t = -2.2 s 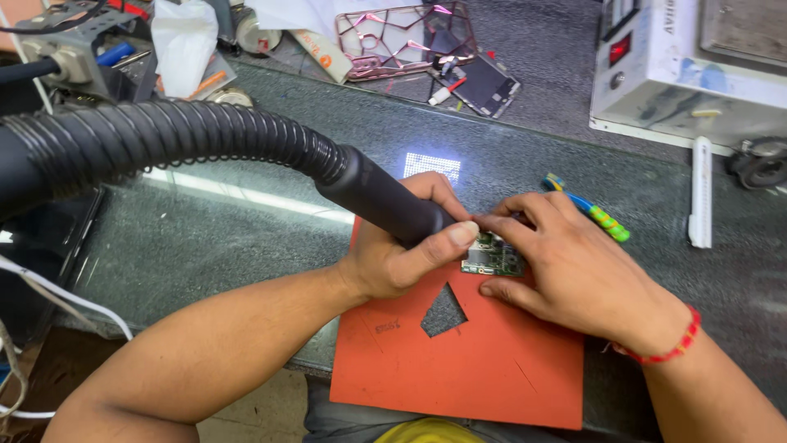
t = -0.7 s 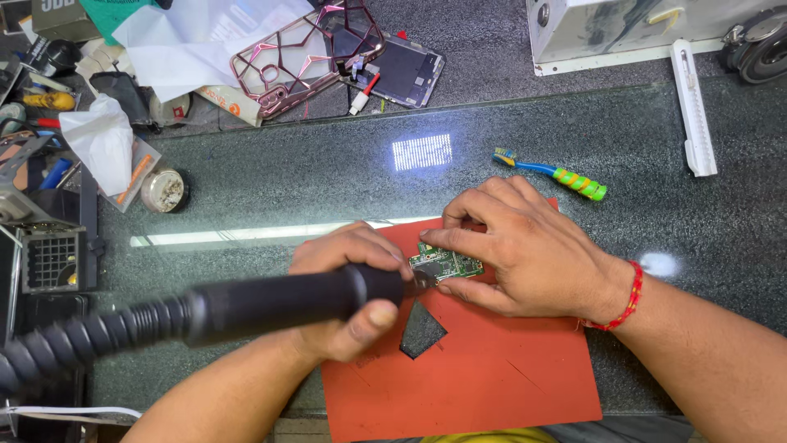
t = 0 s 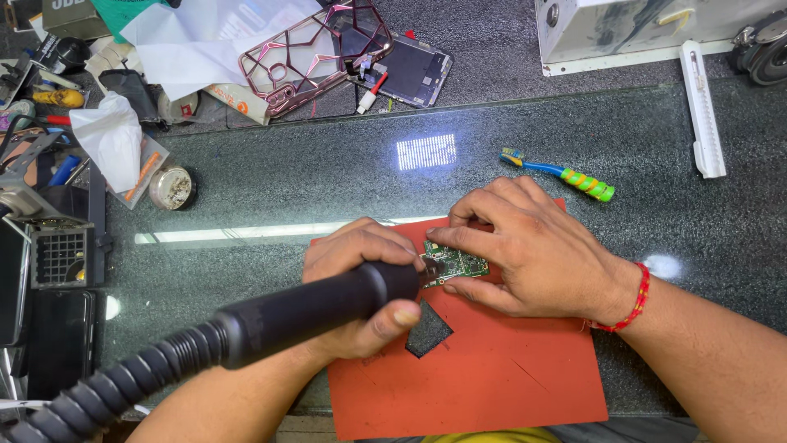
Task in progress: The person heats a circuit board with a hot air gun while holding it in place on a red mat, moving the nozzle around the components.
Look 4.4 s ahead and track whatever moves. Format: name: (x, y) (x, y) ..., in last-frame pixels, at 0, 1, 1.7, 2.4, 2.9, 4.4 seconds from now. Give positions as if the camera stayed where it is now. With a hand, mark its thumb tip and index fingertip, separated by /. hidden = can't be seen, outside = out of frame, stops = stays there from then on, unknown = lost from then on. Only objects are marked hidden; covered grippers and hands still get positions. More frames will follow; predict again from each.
black hot air gun with hose: (317, 309) (328, 314) (334, 328) (334, 322) (344, 316) (340, 338)
left hand: (423, 315)/(404, 262) (432, 324)/(409, 262) (436, 342)/(412, 270) (436, 339)/(412, 268) (439, 337)/(417, 268) (442, 358)/(419, 275)

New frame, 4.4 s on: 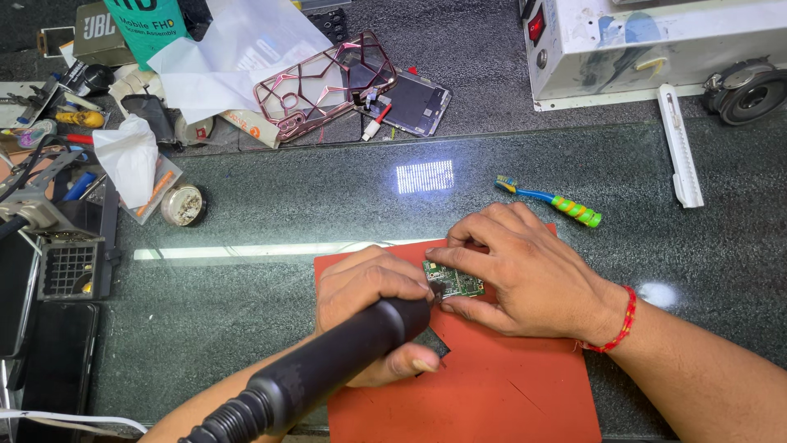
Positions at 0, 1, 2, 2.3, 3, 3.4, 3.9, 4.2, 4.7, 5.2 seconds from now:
black hot air gun with hose: (342, 354) (346, 336) (335, 325) (331, 324) (328, 320) (332, 327) (336, 314) (334, 316) (327, 320) (327, 328)
left hand: (439, 375)/(417, 295) (435, 357)/(414, 283) (425, 352)/(409, 280) (420, 348)/(403, 274) (419, 348)/(399, 272) (421, 355)/(400, 268) (418, 360)/(406, 278) (416, 357)/(404, 276) (411, 351)/(398, 268) (415, 364)/(403, 278)
right hand: (450, 310)/(437, 262) (460, 301)/(442, 256) (460, 303)/(442, 257) (460, 300)/(440, 257) (459, 292)/(443, 247) stops

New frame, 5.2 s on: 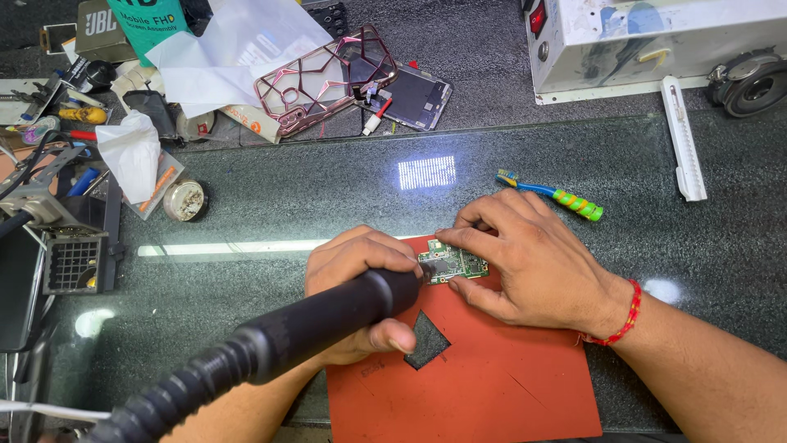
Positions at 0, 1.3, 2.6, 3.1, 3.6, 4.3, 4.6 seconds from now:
black hot air gun with hose: (330, 320) (332, 308) (329, 314) (377, 257) (386, 203) (326, 199) (330, 210)
left hand: (417, 355)/(405, 271) (417, 347)/(405, 265) (412, 354)/(406, 270) (445, 293)/(437, 238) (447, 224)/(449, 220) (366, 212)/(390, 210) (371, 223)/(395, 221)
right hand: (462, 287)/(446, 241) (461, 286)/(446, 241) (463, 283)/(448, 239) (451, 305)/(454, 256) (466, 270)/(457, 269) (455, 292)/(441, 239) (461, 293)/(441, 241)

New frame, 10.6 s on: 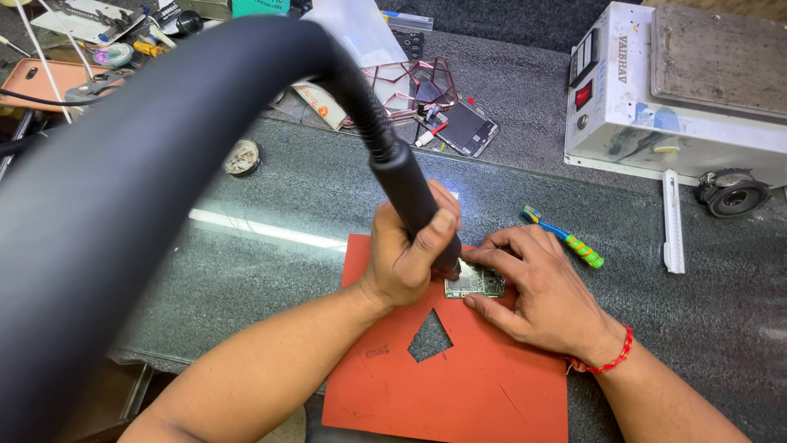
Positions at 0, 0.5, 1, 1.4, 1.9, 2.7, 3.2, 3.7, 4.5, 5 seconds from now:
black hot air gun with hose: (413, 201) (421, 207) (415, 209) (403, 203) (411, 206) (412, 197) (405, 197) (396, 203) (373, 212) (379, 197)
left hand: (446, 216)/(449, 229) (459, 225)/(458, 239) (451, 225)/(452, 232) (442, 218)/(446, 221) (448, 226)/(452, 233) (446, 218)/(452, 229) (437, 212)/(447, 217) (426, 219)/(440, 218) (400, 221)/(415, 216) (410, 210)/(424, 209)

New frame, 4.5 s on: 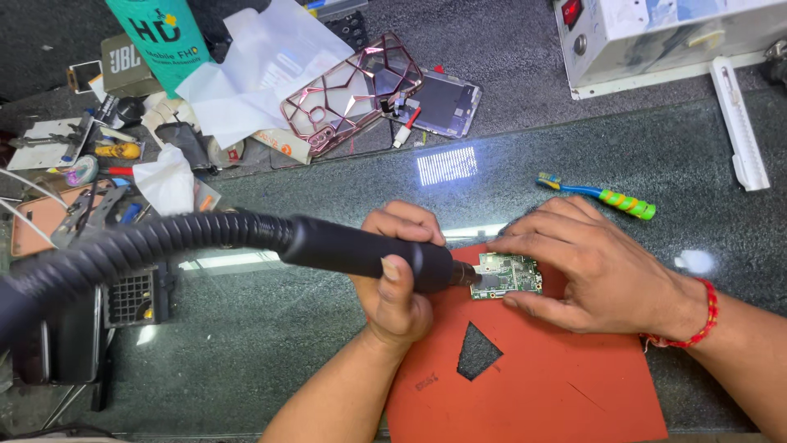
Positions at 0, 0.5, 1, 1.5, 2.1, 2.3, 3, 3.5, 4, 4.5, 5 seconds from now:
black hot air gun with hose: (366, 255) (367, 235) (377, 251) (384, 251) (395, 255) (389, 255) (407, 264) (405, 256) (408, 255) (394, 237) (394, 228)
left hand: (396, 262)/(418, 234) (403, 244)/(424, 224) (418, 264)/(431, 235) (425, 271)/(440, 241) (441, 276)/(451, 247) (430, 277)/(445, 248) (451, 293)/(462, 258) (460, 275)/(462, 250) (462, 278)/(465, 258) (439, 252)/(441, 232) (440, 233)/(444, 234)
right hand: (512, 303)/(492, 248) (515, 298)/(502, 249) (510, 307)/(497, 253) (509, 311)/(497, 254) (512, 311)/(495, 258) (511, 311)/(497, 260) (511, 313)/(494, 258) (511, 312)/(491, 257) (511, 312)/(494, 257) (491, 365)/(483, 338) (416, 351)/(360, 294)

